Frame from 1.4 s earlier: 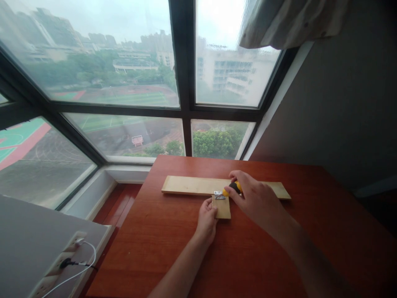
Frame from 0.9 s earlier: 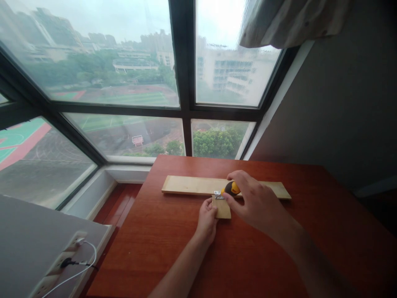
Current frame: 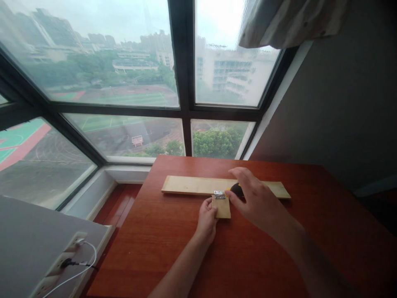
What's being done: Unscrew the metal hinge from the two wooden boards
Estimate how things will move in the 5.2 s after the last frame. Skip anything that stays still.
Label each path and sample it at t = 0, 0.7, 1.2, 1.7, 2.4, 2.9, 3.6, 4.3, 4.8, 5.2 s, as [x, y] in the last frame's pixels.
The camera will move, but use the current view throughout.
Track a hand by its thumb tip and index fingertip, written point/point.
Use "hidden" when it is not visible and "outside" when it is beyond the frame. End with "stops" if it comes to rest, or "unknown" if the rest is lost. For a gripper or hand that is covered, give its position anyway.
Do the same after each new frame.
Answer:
right hand: [232, 190]/[228, 173] [239, 191]/[236, 181] [244, 191]/[239, 183] [243, 190]/[240, 177] [242, 202]/[230, 184] [238, 200]/[231, 181] [244, 198]/[231, 184] [234, 194]/[234, 179] [236, 190]/[236, 177] [246, 194]/[242, 183]

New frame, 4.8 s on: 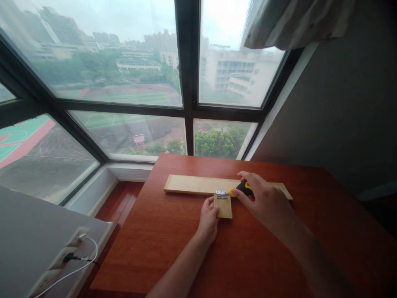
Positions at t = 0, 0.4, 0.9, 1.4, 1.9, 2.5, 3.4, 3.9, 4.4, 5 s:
yellow and black screwdriver: [238, 190] [241, 191] [238, 191] [249, 207] [245, 205] [246, 199] [248, 215] [249, 217] [261, 197] [249, 186]
right hand: [238, 190]/[239, 177] [249, 194]/[245, 183] [227, 187]/[228, 191] [217, 195]/[221, 198] [219, 199]/[218, 198] [220, 200]/[219, 198] [246, 214]/[244, 214] [248, 217]/[246, 218] [258, 199]/[250, 188] [251, 183]/[251, 177]

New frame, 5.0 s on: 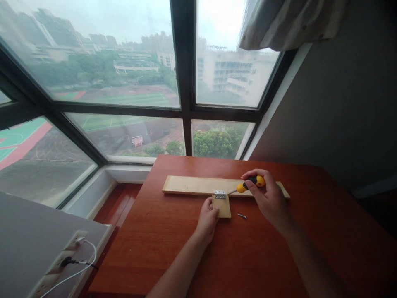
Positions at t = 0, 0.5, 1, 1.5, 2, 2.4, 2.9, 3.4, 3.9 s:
right hand: [248, 182]/[248, 176] [247, 182]/[248, 178] [247, 183]/[248, 178] [245, 186]/[246, 182] [245, 188]/[247, 183] [245, 187]/[249, 184] [241, 190]/[243, 180] [251, 187]/[252, 179] [256, 186]/[259, 178]

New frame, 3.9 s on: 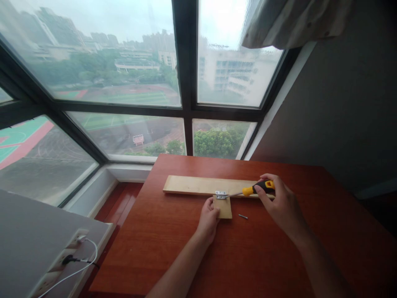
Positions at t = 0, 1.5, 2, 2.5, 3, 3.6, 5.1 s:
yellow and black screwdriver: [254, 190] [241, 185] [242, 186] [241, 186] [242, 189] [243, 190] [239, 185]
right hand: [258, 186]/[261, 179] [244, 182]/[239, 172] [244, 182]/[242, 175] [241, 186]/[241, 176] [242, 187]/[241, 176] [244, 187]/[241, 178] [243, 184]/[237, 174]

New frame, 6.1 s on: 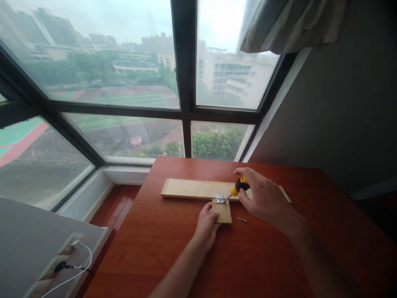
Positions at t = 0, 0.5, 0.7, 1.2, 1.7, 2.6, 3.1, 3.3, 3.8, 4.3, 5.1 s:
right hand: [242, 188]/[235, 174] [243, 186]/[239, 174] [243, 183]/[241, 177] [243, 184]/[240, 175] [243, 185]/[238, 175] [245, 185]/[242, 173] [245, 185]/[242, 174] [249, 190]/[243, 177] [245, 190]/[241, 177] [241, 191]/[238, 179] [249, 193]/[237, 178]

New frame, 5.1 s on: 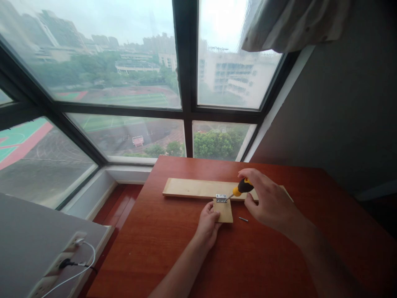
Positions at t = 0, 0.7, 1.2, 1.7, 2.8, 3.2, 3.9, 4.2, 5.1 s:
yellow and black screwdriver: [240, 189] [242, 189] [242, 190] [242, 189] [243, 189] [260, 196] [260, 211] [260, 211] [266, 217]
right hand: [250, 193]/[239, 177] [245, 185]/[243, 178] [249, 189]/[241, 176] [249, 191]/[241, 172] [248, 189]/[242, 176] [263, 189]/[255, 176] [226, 198]/[229, 201] [227, 198]/[228, 201] [228, 201]/[225, 203]

